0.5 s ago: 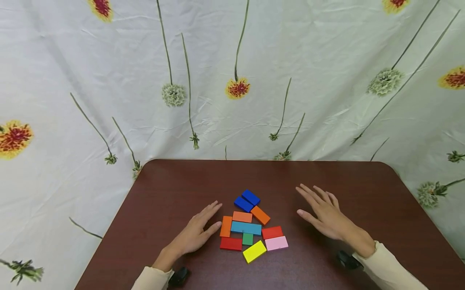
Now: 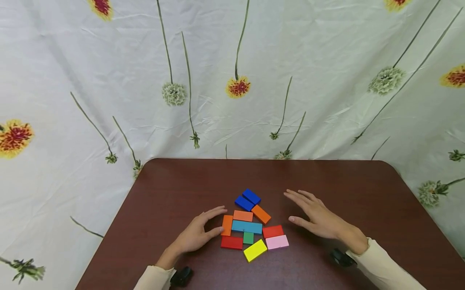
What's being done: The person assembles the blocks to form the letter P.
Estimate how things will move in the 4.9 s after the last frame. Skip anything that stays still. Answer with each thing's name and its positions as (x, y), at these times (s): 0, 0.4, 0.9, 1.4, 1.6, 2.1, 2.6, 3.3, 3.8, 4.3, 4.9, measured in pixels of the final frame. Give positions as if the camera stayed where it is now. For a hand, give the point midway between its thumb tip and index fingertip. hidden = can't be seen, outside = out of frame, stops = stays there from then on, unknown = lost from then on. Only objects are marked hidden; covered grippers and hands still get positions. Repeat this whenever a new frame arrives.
bright red rectangular block: (273, 231) (273, 231) (273, 231) (273, 232) (274, 232) (276, 234) (278, 236) (279, 237) (281, 234) (286, 217) (293, 200)
pink rectangular block: (278, 242) (278, 242) (278, 242) (278, 242) (278, 242) (279, 246) (279, 247) stops
right hand: (278, 206) (272, 216) (269, 225) (264, 231) (264, 233) (266, 236) (271, 238) (271, 241) (273, 238) (275, 220) (281, 203)

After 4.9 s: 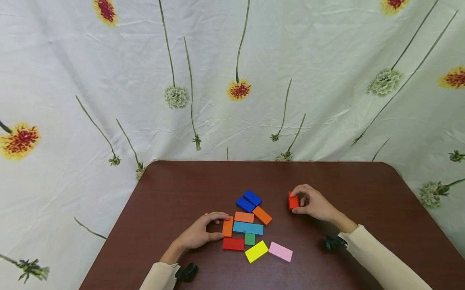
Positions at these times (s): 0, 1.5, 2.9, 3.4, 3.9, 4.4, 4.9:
orange rectangular block: (228, 227) (227, 227) (224, 226) (240, 218) (273, 214) (290, 217) (298, 222)
left hand: (219, 226) (219, 227) (216, 226) (232, 218) (264, 215) (282, 217) (289, 223)
right hand: (282, 204) (287, 201) (287, 201) (287, 200) stops

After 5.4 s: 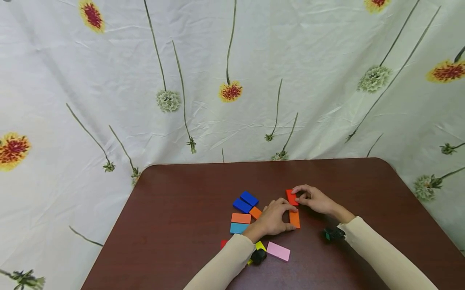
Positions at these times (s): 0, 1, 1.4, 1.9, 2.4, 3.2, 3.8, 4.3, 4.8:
left hand: (288, 219) (287, 216) (287, 216) (286, 214) (285, 213) (285, 213) (285, 214) (266, 206) (231, 230)

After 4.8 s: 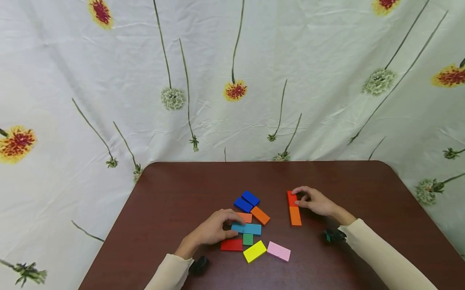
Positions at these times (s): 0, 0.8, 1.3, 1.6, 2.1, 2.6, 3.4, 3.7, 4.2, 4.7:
long light blue block: (246, 229) (241, 232) (232, 243) (228, 249) (228, 248) (246, 231) (297, 242) stops
darker red rectangular block: (232, 245) (233, 248) (235, 264) (239, 264) stops
left hand: (233, 229) (231, 231) (228, 246) (219, 253) (218, 252) (239, 236) (290, 244) (293, 247) stops

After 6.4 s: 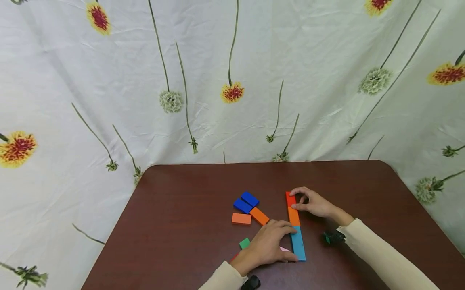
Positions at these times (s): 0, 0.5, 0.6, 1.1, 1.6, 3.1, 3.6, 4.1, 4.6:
pink rectangular block: (284, 250) (278, 251) (278, 252) (274, 255) (269, 256) (289, 278) (297, 282) (300, 281) (301, 276)
darker red rectangular block: (234, 262) (234, 262) (234, 262) (234, 262) (228, 274) stops
yellow rectangular block: (252, 257) (252, 257) (252, 257) (252, 257) (238, 270) (245, 260) stops
left hand: (289, 244) (271, 250) (269, 251) (267, 254) (268, 258) (281, 280) (292, 285) (292, 283) (293, 279)

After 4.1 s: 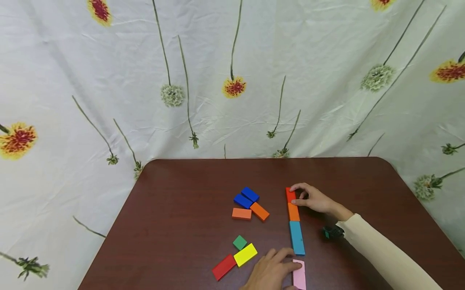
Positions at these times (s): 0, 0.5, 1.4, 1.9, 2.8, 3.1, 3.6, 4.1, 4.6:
darker red rectangular block: (225, 267) (225, 267) (225, 267) hidden hidden hidden (224, 235) stops
yellow rectangular block: (246, 255) (246, 255) (246, 255) (249, 254) (249, 228) stops
small green square block: (240, 242) (240, 242) (240, 242) (242, 245) (236, 220) stops
left hand: (292, 277) (293, 273) (285, 267) (248, 250) (244, 224) (241, 220) (218, 242) stops

